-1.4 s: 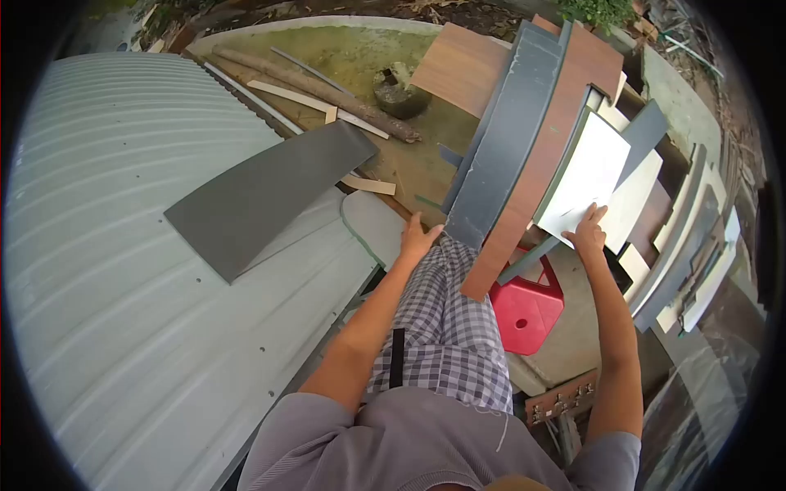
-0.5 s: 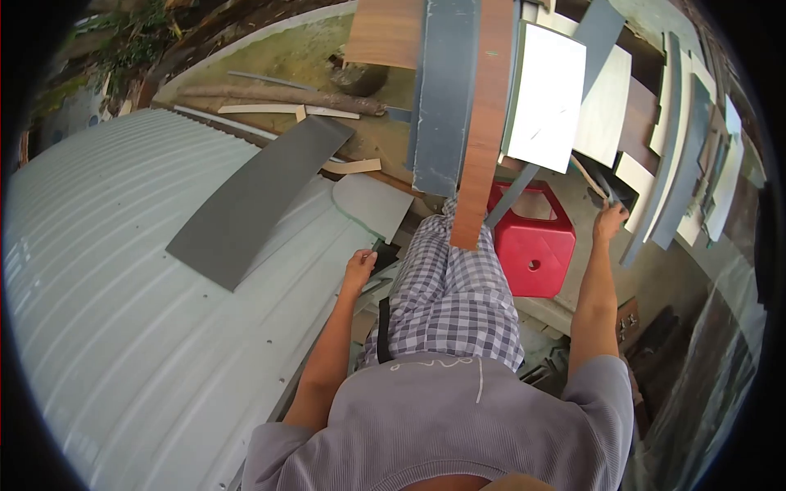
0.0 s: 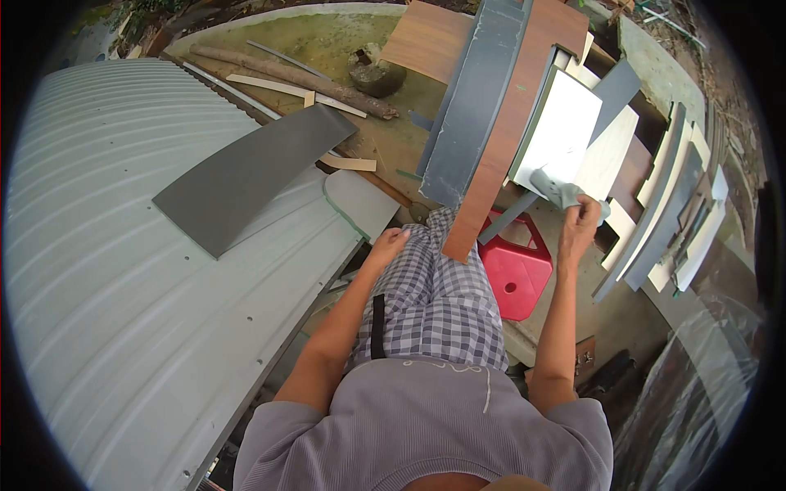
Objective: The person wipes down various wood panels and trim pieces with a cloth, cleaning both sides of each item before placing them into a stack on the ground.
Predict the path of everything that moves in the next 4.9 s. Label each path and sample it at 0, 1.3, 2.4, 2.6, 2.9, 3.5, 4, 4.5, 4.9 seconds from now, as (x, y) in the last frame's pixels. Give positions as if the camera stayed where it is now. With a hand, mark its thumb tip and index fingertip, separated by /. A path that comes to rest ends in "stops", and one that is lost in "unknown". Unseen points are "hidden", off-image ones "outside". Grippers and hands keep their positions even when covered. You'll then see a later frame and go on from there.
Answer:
light blue cloth: (562, 194) (486, 108) (511, 151) (504, 152) (511, 186) (468, 204) (520, 233) (507, 211) hidden
scuffed dark gray board: (473, 104) (450, 80) outside outside outside outside outside outside outside
left hand: (409, 232)/(400, 232) (398, 157)/(389, 146) unknown
right hand: (576, 207)/(577, 200) (498, 97)/(494, 99) (521, 169)/(527, 143) (510, 176)/(514, 148) (531, 208)/(536, 187) (451, 225)/(445, 219) (481, 265)/(479, 239) (523, 214)/(521, 201) outside

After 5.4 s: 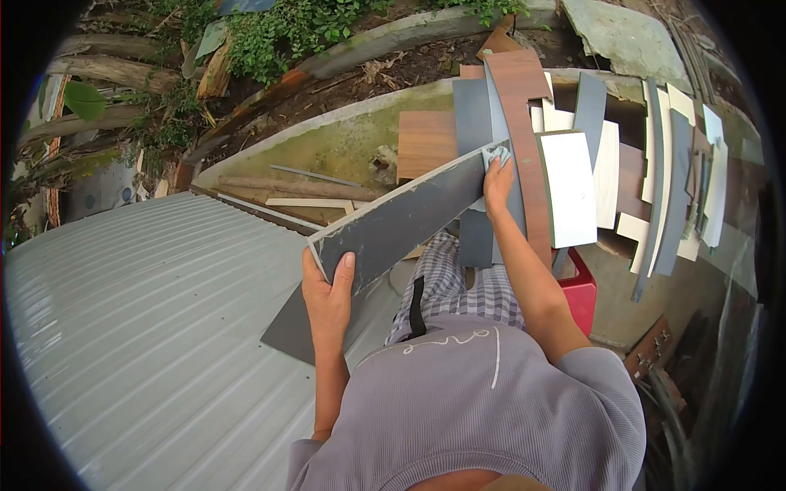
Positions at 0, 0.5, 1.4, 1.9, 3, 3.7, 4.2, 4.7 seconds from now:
light blue cloth: (496, 157) (393, 195) (438, 245) (490, 196) (455, 245) (454, 239) (456, 239) (459, 244)
scuffed dark gray board: (411, 211) (429, 213) (411, 231) (312, 241) (344, 230) (354, 242) stops
left hand: (345, 252)/(330, 232) (361, 271)/(343, 256) (324, 282)/(329, 278) (221, 307)/(228, 299) (308, 244)/(308, 251) (332, 264)/(337, 272) (337, 271)/(337, 278) (335, 271)/(335, 279)
right hand: (496, 158)/(502, 156) (417, 235)/(405, 220) (445, 237)/(432, 230) (510, 184)/(498, 179) (468, 251)/(474, 245) (469, 240)/(475, 235) (473, 245)/(479, 240) (475, 256)/(480, 254)

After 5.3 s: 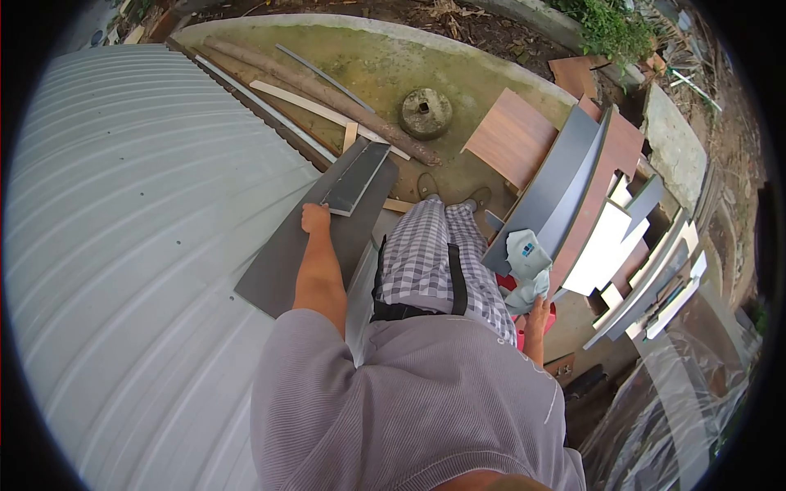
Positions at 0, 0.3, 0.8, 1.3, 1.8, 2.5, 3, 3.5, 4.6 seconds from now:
light blue cloth: (527, 269) (529, 272) (534, 266) (557, 234) (551, 233) (531, 218) (515, 254) (540, 240) (591, 186)
smooth dark gray board: (549, 187) (549, 187) (549, 187) (540, 186) (544, 186) (557, 183) (543, 222) (559, 207) (607, 237)
left hand: (325, 205)/(310, 208) (345, 200)/(326, 194) (475, 208)/(464, 196) (504, 255)/(496, 247) (504, 265)/(498, 256) (507, 229)/(500, 216) (530, 260)/(506, 241) (594, 221)/(571, 200) (598, 277)/(581, 230)
right hand: (539, 295)/(537, 295) (543, 298)/(539, 299) (553, 281)/(548, 279) (546, 250)/(571, 235) (539, 250)/(554, 228) (544, 206)/(522, 202) (527, 239)/(504, 232) (556, 230)/(537, 218) (583, 196)/(582, 189)

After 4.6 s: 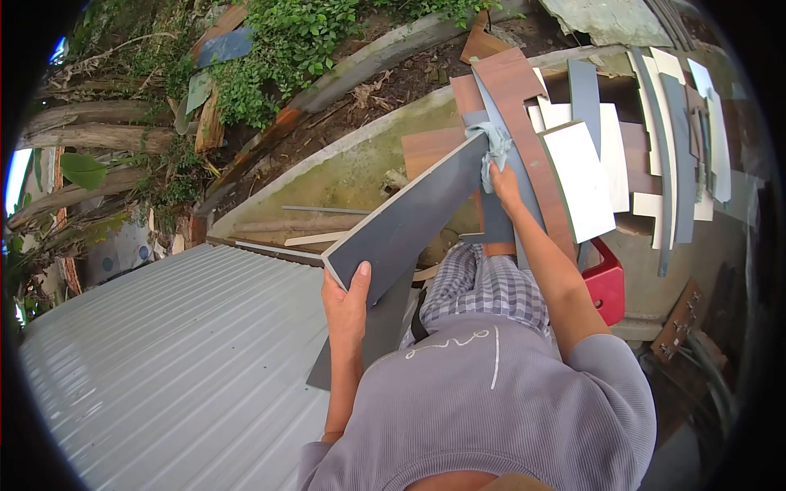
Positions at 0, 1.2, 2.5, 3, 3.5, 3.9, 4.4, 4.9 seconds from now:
light blue cloth: (494, 147) (497, 143) (458, 167) (393, 238) (476, 164) (421, 205) (416, 225) (442, 214)
smooth dark gray board: (411, 215) (420, 212) (398, 224) (408, 213) (404, 219) (420, 226) (402, 234) (385, 246)
left hand: (365, 265)/(350, 244) (373, 283)/(357, 257) (363, 274)/(352, 254) (367, 274)/(355, 253) (361, 272)/(351, 255) (370, 289)/(366, 256) (342, 283)/(294, 248) (319, 280)/(329, 269)
right hand: (490, 164)/(493, 157) (496, 134)/(506, 130) (456, 216)/(454, 200) (422, 288)/(412, 274) (479, 160)/(486, 150) (441, 239)/(422, 208) (428, 259)/(414, 234) (440, 238)/(438, 212)

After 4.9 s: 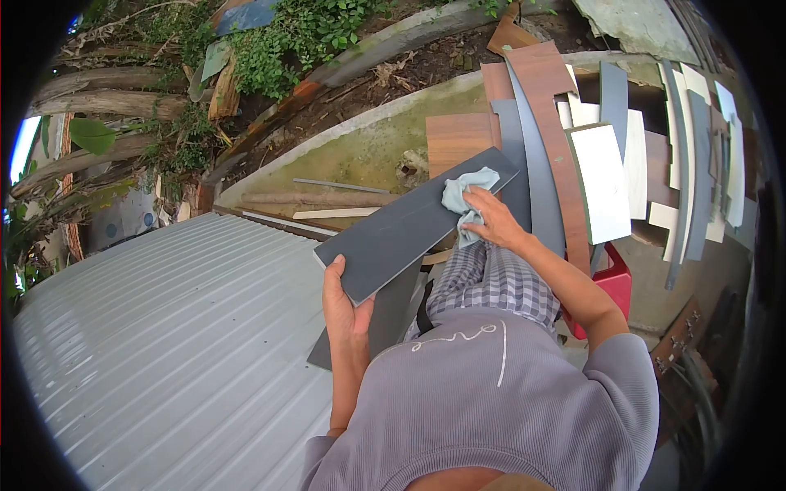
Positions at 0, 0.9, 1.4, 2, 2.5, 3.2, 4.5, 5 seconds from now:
light blue cloth: (468, 199) (384, 210) (489, 158) (510, 157) (523, 180) (531, 206) (511, 236) (522, 234)
smooth dark gray board: (415, 225) (416, 222) (415, 237) (432, 237) (404, 241) (344, 249) (371, 251) (372, 249)
left hand: (340, 255)/(349, 245) (336, 257)/(348, 242) (368, 274)/(358, 247) (380, 293)/(374, 263) (328, 282)/(334, 273) (307, 276)/(306, 272) (355, 278)/(359, 281) (355, 276)/(359, 280)
right hand: (464, 223)/(464, 196) (384, 227)/(378, 201) (482, 154)/(484, 144) (507, 139)/(512, 138) (532, 161)/(531, 167) (537, 188)/(536, 197) (506, 218)/(528, 220) (516, 215)/(536, 213)

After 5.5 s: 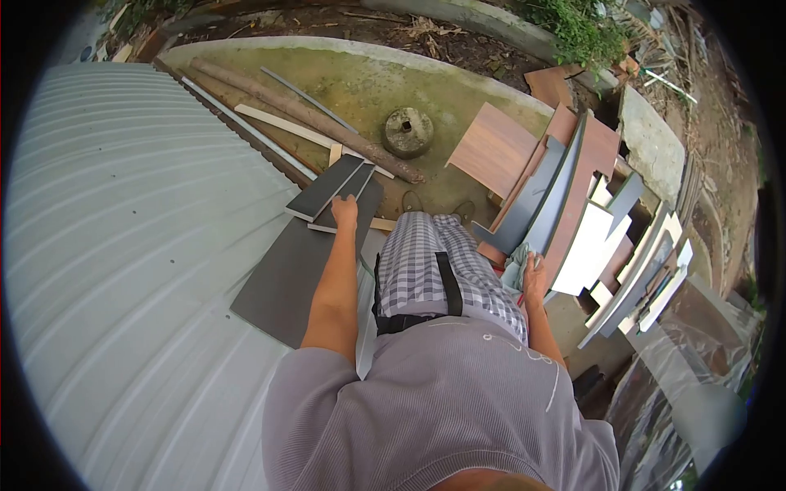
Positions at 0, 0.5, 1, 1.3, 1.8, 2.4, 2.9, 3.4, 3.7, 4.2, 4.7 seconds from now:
light blue cloth: (519, 269) (539, 291) (540, 308) (538, 306) (563, 295) (574, 306) (583, 314) (546, 296) (557, 306) (582, 231) (585, 208)
white rectangular panel with green edge: (583, 248) (583, 248) (583, 248) (583, 248) (585, 250) (596, 253) (605, 258) (595, 246) (589, 237) (584, 245) (583, 245)
left hand: (349, 196)/(340, 199) (463, 200)/(460, 197) (501, 211)/(492, 207) (498, 211)/(489, 207) (473, 209)/(464, 205) (507, 219)/(499, 215) (552, 252)/(538, 248) (583, 262)/(565, 263) (577, 242)/(566, 241) (570, 249)/(559, 250) (570, 246)/(557, 249)
right hand: (531, 251)/(535, 255) (558, 280)/(554, 281) (547, 299)/(552, 300) (546, 299)/(551, 300) (578, 289)/(570, 287) (589, 301)/(585, 296) (598, 306)/(592, 300) (564, 288)/(556, 280) (570, 294)/(563, 289) (576, 240)/(586, 235) (581, 224)/(593, 212)

